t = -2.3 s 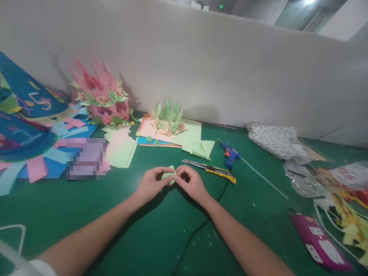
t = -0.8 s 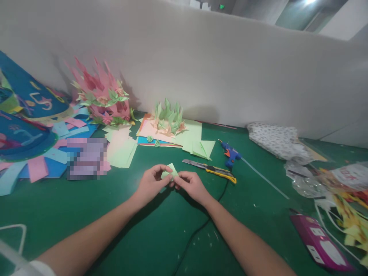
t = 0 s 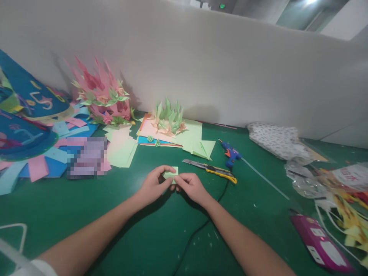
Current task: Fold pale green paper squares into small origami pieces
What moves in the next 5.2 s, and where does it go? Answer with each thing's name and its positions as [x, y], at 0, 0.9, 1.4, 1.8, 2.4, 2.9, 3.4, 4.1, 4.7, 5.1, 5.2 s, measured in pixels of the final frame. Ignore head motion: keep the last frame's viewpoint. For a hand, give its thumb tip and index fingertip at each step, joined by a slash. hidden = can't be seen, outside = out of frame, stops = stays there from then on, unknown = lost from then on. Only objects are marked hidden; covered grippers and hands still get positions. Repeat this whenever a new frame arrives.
left hand: [173, 178]/[174, 171] [174, 176]/[169, 162] [174, 175]/[173, 170] [175, 176]/[173, 169] [172, 175]/[171, 176] [173, 176]/[171, 176] [174, 176]/[172, 175] [172, 171]/[174, 172] [172, 172]/[171, 174] [172, 176]/[169, 179] [173, 175]/[169, 180]
right hand: [174, 177]/[172, 189] [177, 174]/[180, 175] [176, 176]/[178, 176] [177, 174]/[181, 178] [176, 175]/[179, 180] [176, 176]/[176, 177] [175, 177]/[175, 176] [174, 179]/[175, 176] [175, 176]/[173, 177] [177, 174]/[176, 177] [178, 175]/[177, 178]

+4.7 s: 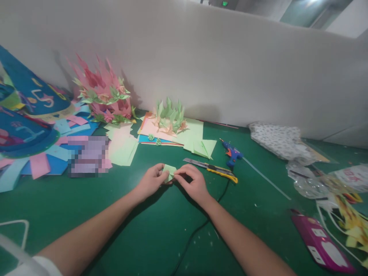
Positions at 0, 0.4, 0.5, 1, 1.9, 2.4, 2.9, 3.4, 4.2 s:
left hand: [173, 170]/[172, 173] [173, 174]/[169, 178] [174, 174]/[169, 179] [177, 177]/[173, 177] [177, 175]/[173, 176] [177, 173]/[174, 175] [173, 170]/[174, 170] [173, 170]/[172, 170] [176, 178]/[176, 169]
right hand: [176, 175]/[174, 176] [178, 173]/[177, 176] [178, 174]/[178, 177] [178, 174]/[179, 175] [178, 174]/[181, 173] [178, 175]/[179, 170] [180, 172]/[180, 171] [176, 176]/[171, 175] [175, 176]/[174, 174]

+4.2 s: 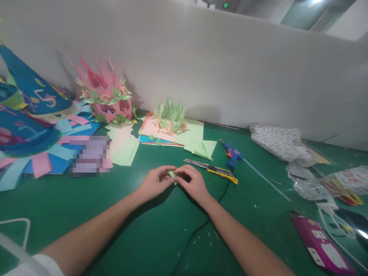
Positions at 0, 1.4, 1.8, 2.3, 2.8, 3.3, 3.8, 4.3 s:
left hand: [176, 178]/[176, 170] [176, 176]/[177, 174] [176, 175]/[176, 171] [173, 168]/[171, 171] [174, 170]/[173, 169] [174, 170]/[176, 172] [179, 175]/[178, 174] [179, 176]/[176, 176]
right hand: [176, 177]/[174, 174] [178, 175]/[178, 177] [178, 174]/[178, 174] [179, 174]/[182, 164] [179, 174]/[176, 174] [176, 177]/[173, 176] [179, 176]/[178, 177] [178, 175]/[179, 171]

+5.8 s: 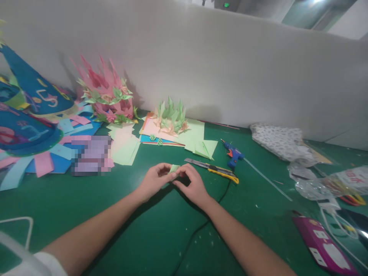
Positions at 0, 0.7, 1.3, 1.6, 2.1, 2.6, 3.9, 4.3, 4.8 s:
left hand: [177, 175]/[176, 171] [174, 169]/[172, 168] [177, 175]/[174, 171] [177, 175]/[173, 171] [177, 176]/[174, 172] [176, 174]/[172, 173] [175, 173]/[170, 165] [176, 180]/[176, 173] [175, 178]/[176, 174]
right hand: [175, 179]/[176, 176] [179, 174]/[177, 173] [181, 173]/[181, 175] [180, 173]/[181, 176] [179, 175]/[181, 177] [178, 174]/[179, 173] [178, 174]/[180, 172] [183, 171]/[186, 165] [182, 173]/[180, 167]

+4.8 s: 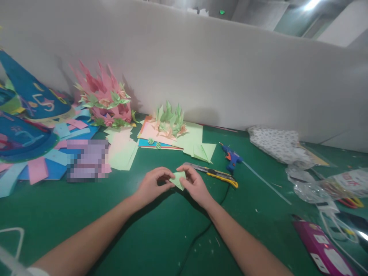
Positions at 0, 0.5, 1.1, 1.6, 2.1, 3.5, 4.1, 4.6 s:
folded pale green paper square: [178, 179] [177, 182] [173, 175] [172, 172] [172, 170] [173, 173] stops
left hand: [174, 184]/[175, 179] [174, 184]/[175, 180] [169, 177]/[170, 173] [169, 175]/[171, 171] [167, 170]/[167, 171] [169, 169]/[167, 169] [167, 167]/[169, 168] [171, 173]/[170, 172]
right hand: [181, 179]/[178, 172] [180, 179]/[175, 176] [176, 172]/[169, 170] [173, 169]/[169, 167] [173, 168]/[169, 166] [172, 169]/[172, 170] [173, 169]/[173, 166] [173, 170]/[173, 166]

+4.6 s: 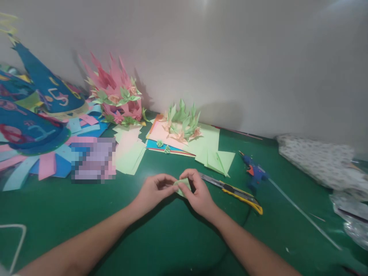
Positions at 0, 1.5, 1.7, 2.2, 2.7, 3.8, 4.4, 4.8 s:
folded pale green paper square: [182, 186] [173, 179] stops
left hand: [179, 187]/[178, 184] [175, 176]/[170, 177] [176, 177]/[170, 178] [177, 179]/[171, 179] [177, 181]/[173, 179] [177, 182]/[172, 178] [178, 184]/[172, 177] [177, 183]/[172, 175]
right hand: [181, 183]/[182, 178] [179, 185]/[175, 185] [177, 187]/[173, 186] [178, 186]/[176, 188] [180, 183]/[179, 186] [179, 182]/[180, 177] [179, 182]/[182, 184] [180, 181]/[181, 185]

